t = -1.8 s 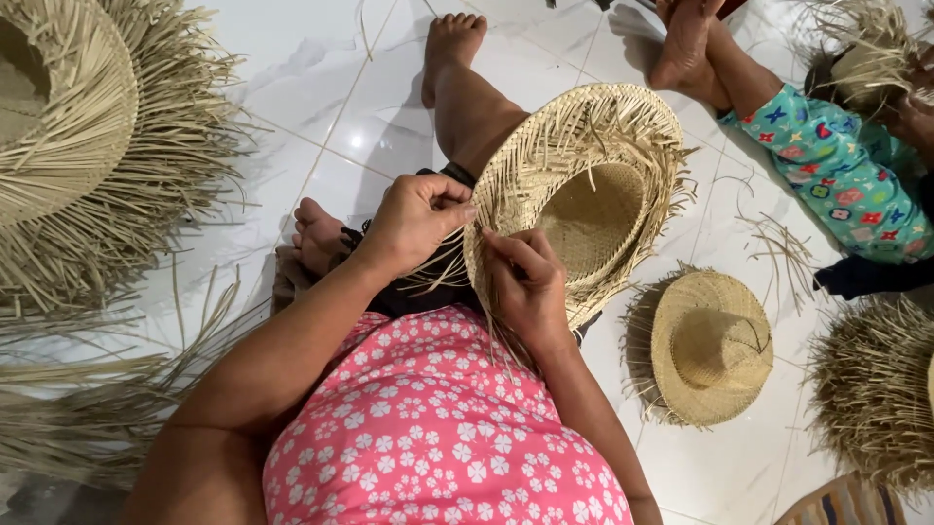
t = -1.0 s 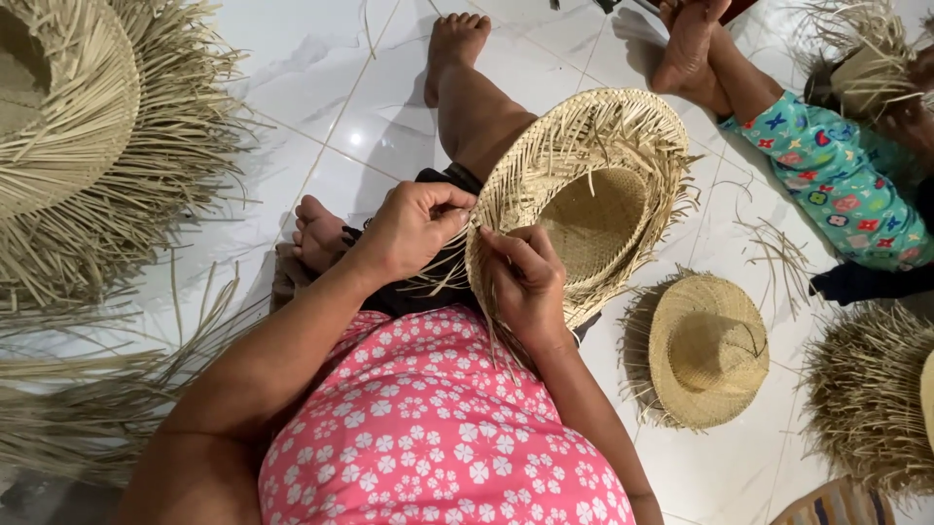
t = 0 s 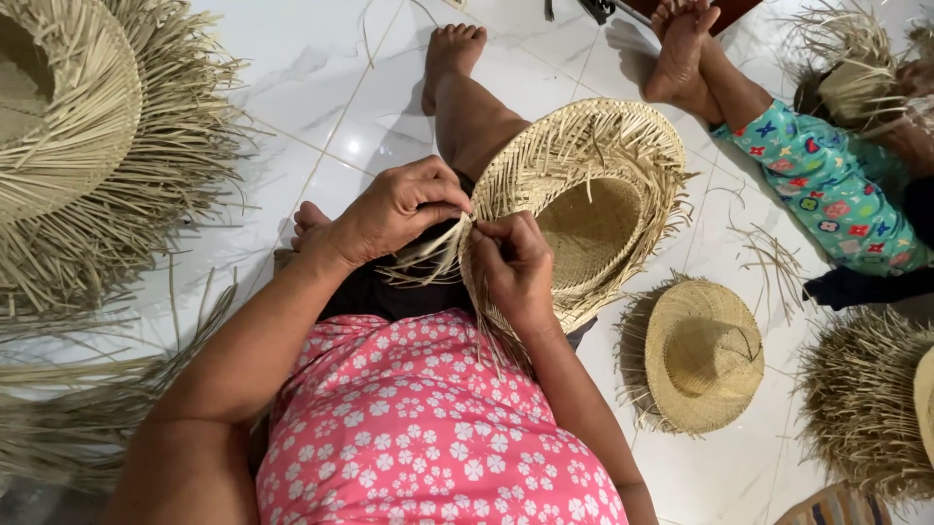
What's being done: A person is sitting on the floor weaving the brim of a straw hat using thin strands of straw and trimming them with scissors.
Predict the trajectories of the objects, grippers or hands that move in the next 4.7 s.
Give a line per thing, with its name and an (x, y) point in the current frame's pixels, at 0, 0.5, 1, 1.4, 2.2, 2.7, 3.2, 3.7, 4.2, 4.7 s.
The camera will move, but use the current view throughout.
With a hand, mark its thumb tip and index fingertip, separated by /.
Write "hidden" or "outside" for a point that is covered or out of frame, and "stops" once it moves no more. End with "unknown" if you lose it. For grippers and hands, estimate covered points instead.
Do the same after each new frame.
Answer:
straw hat with partly woven brim: (574, 222) (575, 223) (573, 224) (572, 223) (576, 221) (573, 215) (573, 215) (572, 217) (554, 235) (566, 230)
left hand: (460, 211)/(471, 210) (453, 221)/(455, 217) (465, 214)/(459, 205) (480, 224)/(458, 196) (488, 220)/(468, 214) (465, 204)/(470, 203) (466, 218)/(472, 207) (469, 209)/(463, 203) (453, 186)/(454, 200) (472, 176)/(472, 178)
right hand: (476, 235)/(480, 229) (474, 237)/(479, 231) (474, 238)/(479, 232) (472, 240)/(475, 227) (482, 236)/(484, 218) (487, 259)/(479, 216) (498, 292)/(481, 251) (532, 298)/(538, 269) (525, 313)/(524, 286) (515, 311)/(516, 280)

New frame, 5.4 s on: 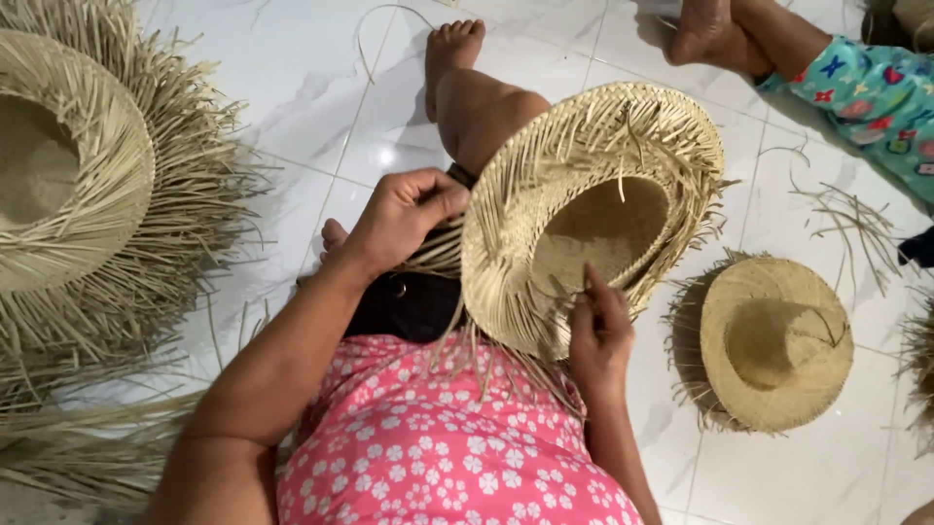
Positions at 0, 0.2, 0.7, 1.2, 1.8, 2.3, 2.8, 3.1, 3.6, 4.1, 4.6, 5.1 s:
straw hat with partly woven brim: (591, 219) (598, 226) (600, 224) (608, 222) (613, 221) (613, 217) (615, 220) (611, 220) (613, 222) stops
left hand: (466, 199)/(469, 205) (473, 220)/(479, 228) (489, 249)/(500, 225) (505, 242)/(510, 226) (505, 233)/(510, 219) (501, 240)/(518, 232) (497, 246)/(516, 234) (490, 254)/(505, 239) (482, 245)/(497, 229) (479, 245)/(491, 232) (471, 240)/(480, 228) (478, 235)/(481, 229)
right hand: (581, 302)/(588, 270) (564, 298)/(566, 274) (520, 278)/(507, 252) (519, 288)/(511, 264) (521, 287)/(518, 264) (522, 286)/(523, 269) (519, 282)/(520, 269) (519, 281)/(522, 269) (518, 271)/(519, 259) stops

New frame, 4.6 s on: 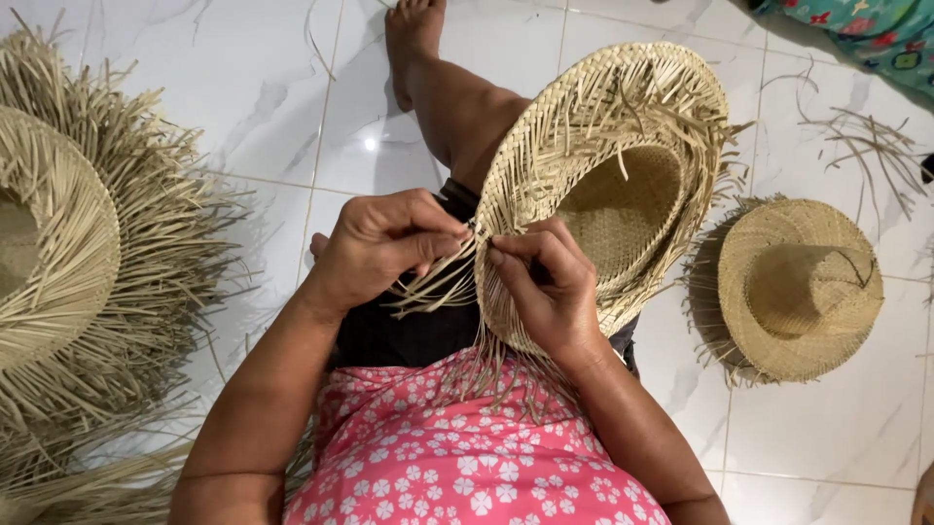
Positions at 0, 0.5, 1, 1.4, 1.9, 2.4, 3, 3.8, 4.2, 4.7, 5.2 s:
left hand: (448, 231)/(455, 216) (451, 227)/(455, 219) (463, 225)/(462, 216) (419, 205)/(425, 180) (485, 231)/(480, 234) (475, 225)/(470, 227) (453, 226)/(464, 214) (476, 233)/(477, 218) (459, 246)/(479, 230) (460, 248)/(473, 231) (430, 219)/(462, 200)
right hand: (492, 251)/(495, 240) (494, 253)/(496, 244) (492, 253)/(494, 244) (492, 258)/(488, 234) (489, 256)/(491, 240) (533, 296)/(504, 258) (536, 295)/(525, 279) (502, 273)/(493, 255) (503, 275)/(493, 264) (498, 275)/(493, 260) (493, 262)/(493, 250)

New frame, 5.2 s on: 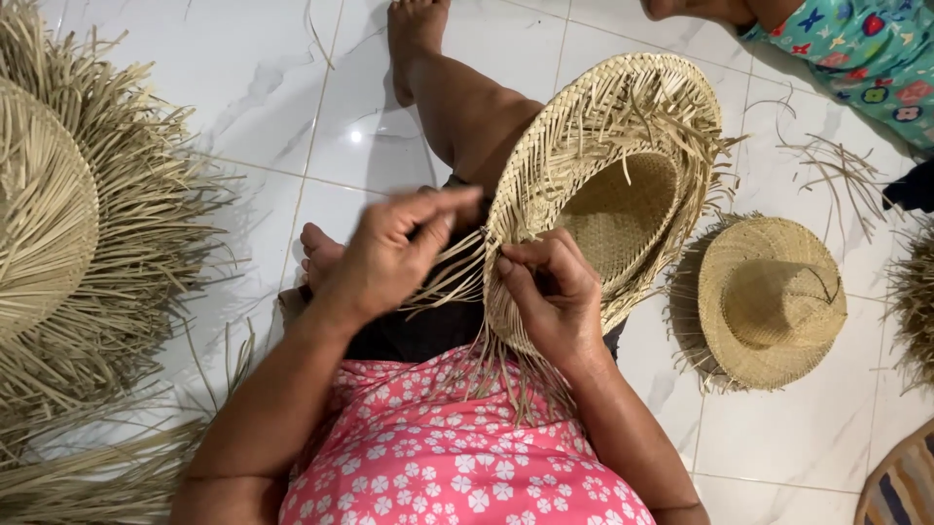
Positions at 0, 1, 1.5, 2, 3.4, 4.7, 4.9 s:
left hand: (447, 217)/(481, 201) (468, 237)/(470, 229) (473, 239)/(472, 228) (470, 232)/(476, 227) (470, 250)/(454, 265) (494, 222)/(487, 222) (493, 209)/(475, 223)
right hand: (502, 264)/(504, 253) (501, 261)/(504, 252) (500, 262)/(503, 251) (501, 262)/(505, 251) (505, 276)/(492, 249) (533, 309)/(505, 263) (530, 306)/(502, 265)

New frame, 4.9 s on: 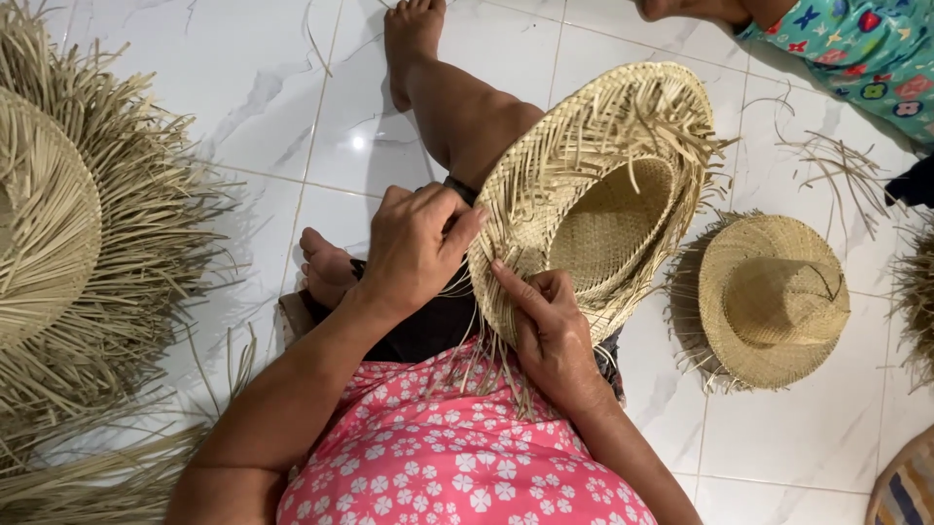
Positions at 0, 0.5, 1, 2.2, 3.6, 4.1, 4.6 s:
straw hat with partly woven brim: (591, 206) (589, 211) (578, 218) (591, 225) (595, 222) stops
left hand: (483, 211)/(466, 225) (480, 228)/(468, 247) (477, 226)/(463, 234) (480, 482)/(506, 485) (484, 510)/(560, 465) (479, 499)/(548, 452) (495, 496)/(525, 435)

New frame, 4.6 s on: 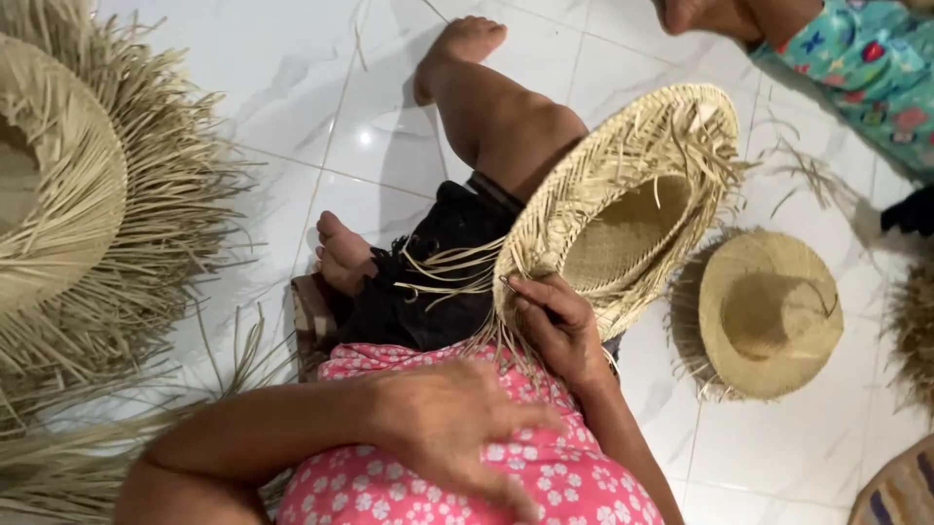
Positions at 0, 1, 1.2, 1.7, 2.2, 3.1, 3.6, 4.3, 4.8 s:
left hand: (521, 483)/(540, 428) (508, 238)/(507, 227) (504, 237)/(506, 227) (497, 244)/(507, 236) (491, 250)/(509, 240) (480, 228)/(493, 224) (471, 226)/(474, 219) (480, 218)/(487, 211) (481, 224)/(484, 217)
right hand: (520, 306)/(510, 282) (525, 284)/(519, 258) (525, 282)/(517, 256) (525, 283)/(519, 258) (520, 280)/(517, 261) (507, 248)/(510, 229) stops

